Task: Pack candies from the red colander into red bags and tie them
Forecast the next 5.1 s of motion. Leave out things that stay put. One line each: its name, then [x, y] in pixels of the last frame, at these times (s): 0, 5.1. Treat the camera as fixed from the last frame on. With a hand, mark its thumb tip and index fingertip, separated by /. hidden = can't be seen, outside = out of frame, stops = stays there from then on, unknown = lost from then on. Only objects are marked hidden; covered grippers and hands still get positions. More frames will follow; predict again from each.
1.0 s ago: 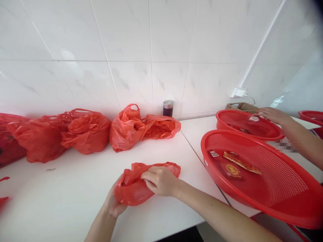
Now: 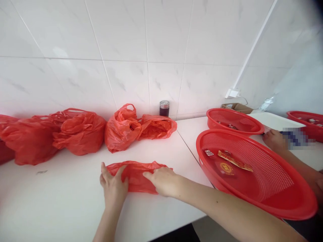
red plastic bag: [139, 177] [122, 174]
long red and gold snack packet: [235, 161] [142, 160]
left hand: [130, 174]/[129, 165] [79, 161]/[71, 141]
right hand: [159, 187]/[147, 177] [175, 156]/[183, 156]

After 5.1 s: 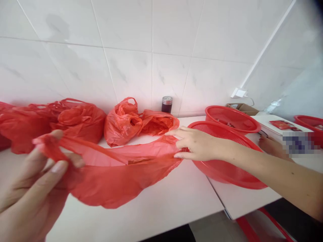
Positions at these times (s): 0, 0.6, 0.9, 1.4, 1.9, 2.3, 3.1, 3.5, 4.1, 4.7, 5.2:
red plastic bag: [119, 175] [132, 170] [128, 165] [148, 139] [138, 136] [140, 136] [138, 146] [144, 158] [149, 165] [154, 179] [152, 179]
long red and gold snack packet: [141, 161] [151, 161] [129, 160] hidden hidden hidden hidden hidden hidden hidden hidden
left hand: [71, 159]/[63, 136] [88, 155]/[83, 134] [93, 134]/[94, 119] [107, 104]/[112, 112] [148, 101]/[149, 115] [141, 101]/[142, 116] [110, 142]/[106, 156] [136, 140]/[144, 138] [136, 152]/[137, 148] [135, 179]/[143, 175] [134, 181]/[141, 173]
right hand: [176, 156]/[185, 157] [174, 122]/[174, 119] [177, 120]/[176, 119] [181, 101]/[178, 99] [132, 86]/[128, 82] [147, 114]/[146, 111] [170, 118]/[169, 127] [155, 137]/[154, 141] [156, 138]/[155, 140] [167, 150]/[166, 155] [162, 153]/[163, 156]

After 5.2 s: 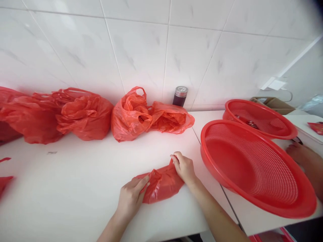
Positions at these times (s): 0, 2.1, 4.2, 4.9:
red plastic bag: [161, 184] outside hidden hidden
red plastic colander: [255, 167] [255, 167] [277, 144] [283, 129]
red plastic colander: [260, 120] hidden [287, 92] [244, 129]
left hand: [143, 184]/[150, 177] outside [232, 164]/[224, 147] [178, 122]/[178, 118]
right hand: [172, 156]/[173, 158] [173, 157]/[174, 156] outside unknown

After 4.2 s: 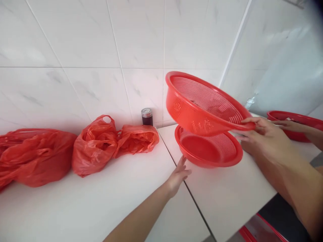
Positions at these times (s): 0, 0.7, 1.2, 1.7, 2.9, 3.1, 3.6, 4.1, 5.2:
red plastic bag: hidden [139, 140] [126, 146] [120, 193] [149, 214] [147, 210] [120, 217] [84, 231] outside
red plastic colander: [208, 146] [208, 133] stops
red plastic colander: [208, 106] [193, 138] [183, 158] [172, 158] stops
left hand: [190, 172]/[185, 156] [146, 141]/[147, 138] [118, 145]/[118, 142] [105, 183]/[108, 180] [127, 152]/[129, 142] [95, 201]/[94, 192] [94, 231]/[98, 223] [70, 236]/[63, 238] outside

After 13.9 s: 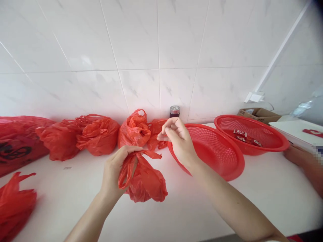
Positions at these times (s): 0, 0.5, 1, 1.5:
red plastic bag: [145, 179] [144, 176] [146, 191] [148, 188]
left hand: [135, 162]/[142, 152] [116, 166]/[124, 168] [124, 176]/[131, 181] [131, 175]/[135, 179]
right hand: [163, 130]/[163, 129] [172, 141]/[168, 150] [156, 160]/[155, 168] [155, 159]/[156, 163]

